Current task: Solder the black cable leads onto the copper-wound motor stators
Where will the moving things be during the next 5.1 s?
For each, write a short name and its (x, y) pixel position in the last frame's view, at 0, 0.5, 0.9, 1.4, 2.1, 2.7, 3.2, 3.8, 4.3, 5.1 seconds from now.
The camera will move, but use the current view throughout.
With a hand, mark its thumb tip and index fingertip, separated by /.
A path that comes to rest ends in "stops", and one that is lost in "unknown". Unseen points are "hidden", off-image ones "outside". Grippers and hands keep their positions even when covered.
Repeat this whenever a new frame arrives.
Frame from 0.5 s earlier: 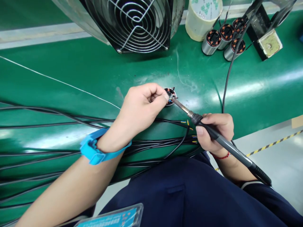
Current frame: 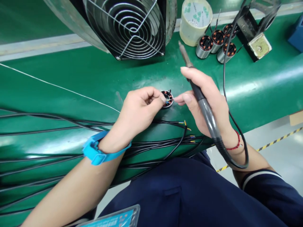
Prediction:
soldering iron: (201, 100) (191, 94) (185, 88) (189, 93) (187, 94) (205, 111) (206, 130) (205, 128) (195, 95) (184, 102)
thin silver solder wire: (78, 94) (71, 92) (65, 96) (64, 82) (65, 94) (73, 95) (80, 95) (82, 95) (78, 95) (65, 88)
black cable with leads: (73, 122) (66, 120) (60, 121) (62, 121) (60, 122) (68, 122) (73, 122) (75, 122) (73, 122) (60, 122)
left hand: (164, 100)/(163, 106) (164, 99)/(164, 106) (163, 99)/(159, 100) (165, 100)/(165, 104) (162, 102)/(162, 105) (163, 101)/(164, 104) (162, 101)/(163, 104) (162, 100)/(163, 103) (161, 100)/(162, 103) (162, 103)/(162, 106)
right hand: (182, 98)/(175, 79) (176, 102)/(174, 79) (173, 100)/(166, 80) (171, 97)/(170, 76) (172, 97)/(167, 78) (190, 111)/(191, 94) (191, 126)/(190, 119) (191, 124)/(190, 115) (179, 102)/(171, 80) (170, 108)/(164, 94)

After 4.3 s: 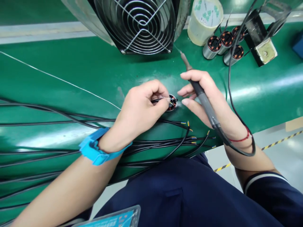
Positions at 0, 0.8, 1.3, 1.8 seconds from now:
soldering iron: (202, 96) (189, 103) (188, 98) (191, 100)
thin silver solder wire: (80, 88) (66, 80) (63, 80) (60, 87)
black cable with leads: (72, 117) (58, 116) (55, 116) (51, 113)
left hand: (165, 99)/(166, 102) (167, 102)/(166, 105) (169, 103)/(166, 104) (169, 106)/(165, 107)
right hand: (184, 102)/(178, 79) (174, 108)/(169, 93) (175, 108)/(170, 84) (172, 106)/(172, 83)

